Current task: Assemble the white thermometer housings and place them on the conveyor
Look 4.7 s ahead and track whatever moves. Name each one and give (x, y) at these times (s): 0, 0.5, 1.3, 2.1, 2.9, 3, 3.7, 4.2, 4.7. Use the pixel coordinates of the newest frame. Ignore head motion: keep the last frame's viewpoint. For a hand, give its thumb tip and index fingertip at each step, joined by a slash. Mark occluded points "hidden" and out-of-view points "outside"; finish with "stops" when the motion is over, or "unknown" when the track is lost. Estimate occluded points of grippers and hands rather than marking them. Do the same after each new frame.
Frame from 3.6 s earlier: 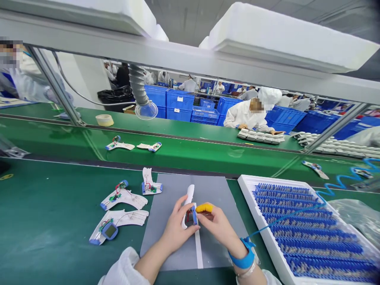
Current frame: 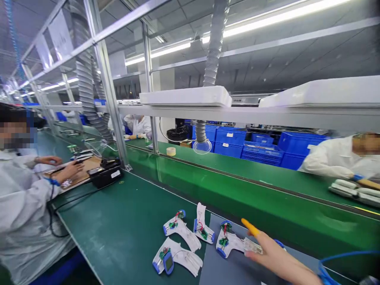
white thermometer housing with blue display: hidden outside outside outside (270, 282) (272, 283) (271, 283) (267, 279) (266, 279)
right hand: (250, 254)/(243, 232) (274, 264)/(269, 271) outside outside outside/(256, 279) outside/(256, 280) outside outside/(258, 274) outside/(259, 283)

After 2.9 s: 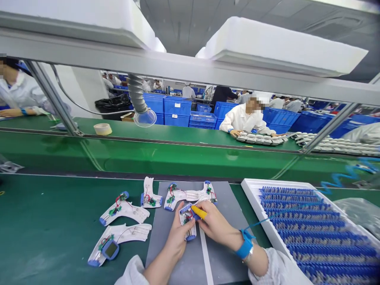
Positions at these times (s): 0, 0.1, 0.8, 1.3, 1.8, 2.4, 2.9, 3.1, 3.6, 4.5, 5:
white thermometer housing with blue display: (188, 221) (189, 221) (189, 221) (185, 221) (186, 219) (233, 164) stops
white thermometer housing with blue display: (177, 196) (177, 196) (177, 196) (177, 196) (177, 196) (177, 196) (197, 218) (201, 206) stops
white thermometer housing with blue display: (205, 192) (205, 192) (205, 192) (205, 192) (205, 192) (205, 192) (214, 187) (196, 210) (191, 221) (190, 224) (193, 225)
left hand: (193, 217)/(183, 202) (194, 217)/(183, 203) (194, 218)/(184, 203) (193, 218)/(182, 204) (195, 220)/(185, 205) (187, 207)/(187, 209) (180, 204)/(181, 211) (179, 205)/(192, 212) (198, 229)/(190, 208) (198, 234)/(195, 214) (202, 242)/(199, 218)
right hand: (200, 219)/(192, 212) (201, 220)/(192, 212) (199, 221)/(194, 215) (198, 220)/(194, 207) (200, 218)/(195, 212) (202, 175)/(201, 167) (210, 207)/(200, 205) (204, 244)/(194, 241) (196, 241)/(188, 219) (204, 235)/(200, 232) (200, 232)/(199, 225)

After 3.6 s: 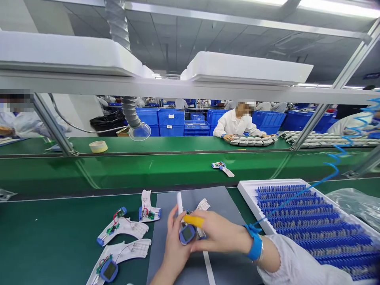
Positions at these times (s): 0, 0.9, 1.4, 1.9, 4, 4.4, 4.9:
white thermometer housing with blue display: (186, 226) (186, 228) (189, 230) (190, 231) (186, 228) (189, 233) (191, 238)
left hand: (196, 235)/(187, 215) (195, 239)/(192, 220) (200, 248)/(195, 223) (200, 247)/(196, 224) (208, 251)/(194, 223) (203, 251)/(194, 231) (203, 253)/(198, 236)
right hand: (193, 246)/(185, 225) (200, 239)/(197, 236) (197, 236)/(196, 230) (198, 234)/(197, 231) (194, 232)/(191, 232) (195, 236)/(194, 236) (198, 242)/(196, 241)

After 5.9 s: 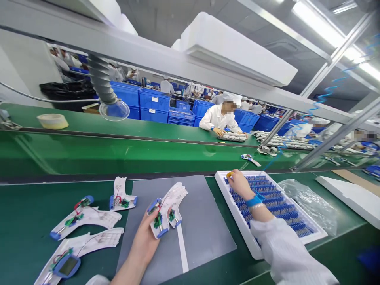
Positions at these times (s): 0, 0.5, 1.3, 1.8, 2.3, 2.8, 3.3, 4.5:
white thermometer housing with blue display: (176, 207) (176, 207) (176, 207) (176, 207) (176, 207) (163, 221) (163, 240) (167, 211)
white thermometer housing with blue display: (163, 211) (169, 220) (163, 217) (160, 217) (176, 163) (182, 158) stops
small blue plastic trigger: (227, 180) (181, 224) (174, 214) (171, 214) hidden hidden hidden hidden
left hand: (160, 211)/(158, 200) (175, 224)/(165, 199) (171, 215)/(160, 198) (172, 215)/(159, 200) (155, 202)/(146, 196) (156, 203)/(155, 197) (165, 229)/(173, 214) (173, 222)/(171, 204)
right hand: (227, 178)/(226, 179) (181, 214)/(183, 221) (177, 218)/(174, 210) (175, 220)/(174, 213) (185, 167)/(181, 171) (161, 206)/(159, 203) (174, 223)/(165, 220) (178, 213)/(175, 217)

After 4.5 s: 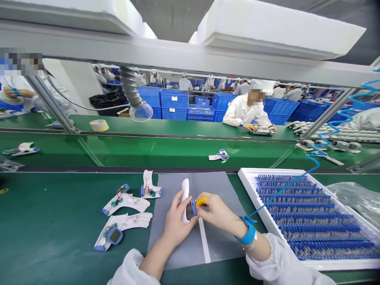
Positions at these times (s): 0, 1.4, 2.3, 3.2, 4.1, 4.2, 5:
white thermometer housing with blue display: (188, 204) (189, 208) (195, 207) (195, 208) (193, 214) (192, 213) (185, 210)
small blue plastic trigger: hidden hidden hidden hidden (202, 219) (202, 218) (195, 210)
left hand: (195, 216)/(192, 199) (196, 220)/(190, 203) (200, 223)/(191, 204) (179, 201)/(181, 197) (198, 218)/(187, 196) (197, 214)/(187, 195) (192, 208)/(183, 195)
right hand: (199, 208)/(196, 211) (194, 213)/(194, 214) (197, 213)/(196, 215) (258, 187)/(258, 188) (202, 212)/(202, 217) (201, 211)/(198, 212) (195, 216)/(196, 209)

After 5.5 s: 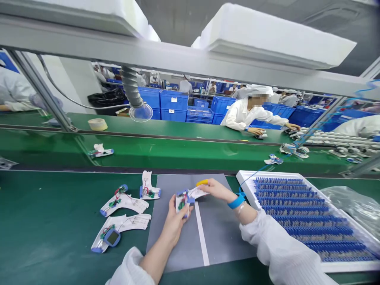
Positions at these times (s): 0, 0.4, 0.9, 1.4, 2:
white thermometer housing with blue display: (186, 199) (193, 154) stops
white thermometer housing with blue display: (149, 188) (149, 188) (167, 200) (189, 212) (194, 216)
left hand: (187, 202)/(178, 195) (174, 198)/(171, 195) (174, 197)/(167, 192) (194, 210)/(189, 203) (195, 220)/(190, 202)
right hand: (199, 184)/(197, 188) (164, 188)/(163, 179) (179, 215)/(173, 203) (260, 190)/(260, 191) (211, 212)/(209, 217)

